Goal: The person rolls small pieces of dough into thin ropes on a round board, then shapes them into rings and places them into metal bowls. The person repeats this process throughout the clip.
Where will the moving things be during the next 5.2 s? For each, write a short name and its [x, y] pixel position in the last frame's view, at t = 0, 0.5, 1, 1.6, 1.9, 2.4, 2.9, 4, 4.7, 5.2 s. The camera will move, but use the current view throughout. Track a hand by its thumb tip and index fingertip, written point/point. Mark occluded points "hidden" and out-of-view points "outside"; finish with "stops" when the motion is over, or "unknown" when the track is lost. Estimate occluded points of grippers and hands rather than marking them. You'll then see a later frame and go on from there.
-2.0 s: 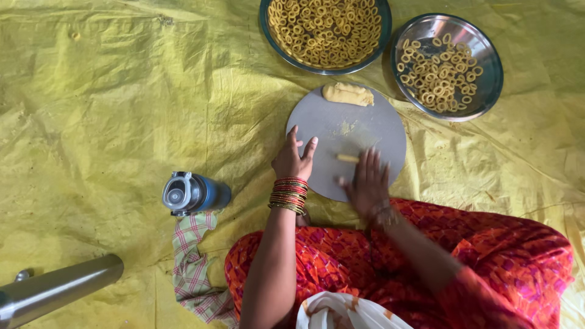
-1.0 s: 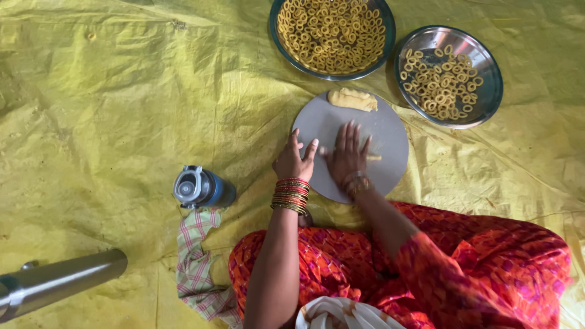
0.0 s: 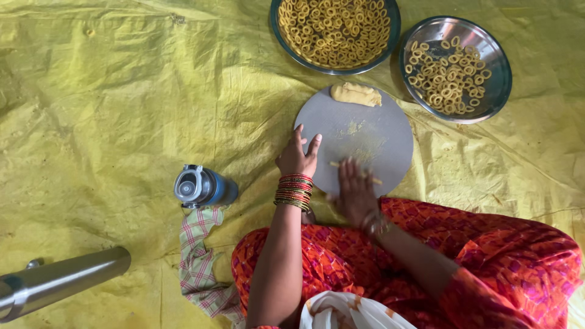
thin dough rope: [356, 173] [349, 177] [355, 150] [344, 186] [340, 188] [348, 188] [360, 182] [350, 154] [355, 161] [356, 146]
left hand: [319, 136]/[299, 124] [320, 136]/[300, 125] [317, 136]/[300, 125] [334, 166]/[338, 150] [335, 173]/[339, 158] [337, 178]/[335, 175] [327, 162]/[325, 163] [329, 157]/[327, 145] [322, 151]/[320, 142] [321, 150]/[318, 144]
right hand: [325, 193]/[345, 163] [320, 200]/[340, 169] [343, 154]/[370, 132] [349, 187]/[354, 175] [343, 191]/[348, 180] [347, 177]/[345, 179] [365, 172]/[359, 173] [361, 159]/[352, 149] [325, 184]/[350, 156] [332, 166]/[355, 139]

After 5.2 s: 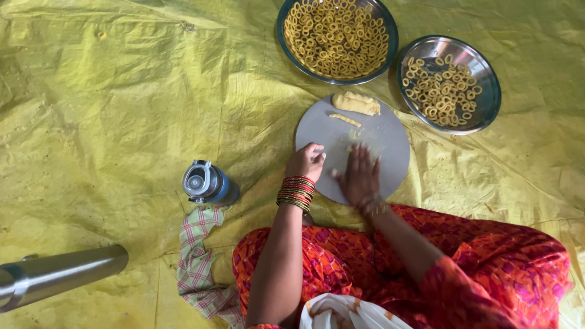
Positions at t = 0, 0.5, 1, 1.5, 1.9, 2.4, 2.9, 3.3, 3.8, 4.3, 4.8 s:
thin dough rope: [356, 151] [355, 167] [353, 166] [351, 166] [349, 165] [352, 170] [359, 152] [369, 148] [373, 142] [364, 161] [359, 165]
right hand: [333, 169]/[356, 144] [354, 129]/[364, 114] [333, 148]/[358, 122] [334, 154]/[356, 131] [317, 191]/[337, 161] [323, 197]/[344, 170] [341, 161]/[367, 140] [356, 149]/[384, 130] [360, 150]/[387, 132] [344, 190]/[362, 161] [322, 185]/[341, 157]

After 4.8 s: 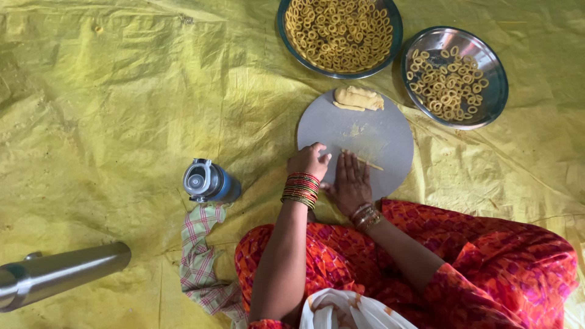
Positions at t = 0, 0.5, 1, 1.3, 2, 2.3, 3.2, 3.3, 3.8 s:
thin dough rope: [363, 161] [364, 160] [372, 160] [366, 166] [358, 145] [352, 161] [370, 136] [367, 145] [373, 135]
left hand: [328, 157]/[323, 150] [325, 152]/[319, 148] [322, 148]/[318, 145] [319, 147]/[314, 138] [320, 147]/[311, 136] [321, 149]/[314, 139] [323, 150]/[318, 144] stops
right hand: [324, 181]/[345, 152] [323, 178]/[341, 149] [327, 157]/[348, 130] [324, 171]/[337, 139] [328, 139]/[349, 114] [324, 188]/[344, 157] [354, 141]/[381, 122] [350, 158]/[378, 136] [363, 141]/[391, 122]

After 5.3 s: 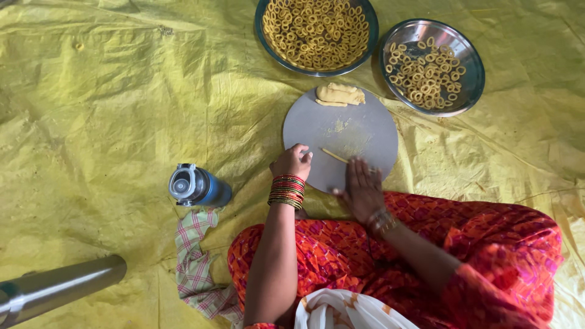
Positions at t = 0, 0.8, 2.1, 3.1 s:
thin dough rope: [346, 162] [340, 134] [352, 152] [345, 151]
left hand: [310, 154]/[305, 149] [310, 152]/[304, 148] [307, 145]/[303, 140] [305, 136]/[297, 132]
right hand: [334, 186]/[354, 159] [329, 130]/[353, 106] [314, 156]/[322, 128] [306, 161]/[310, 133]

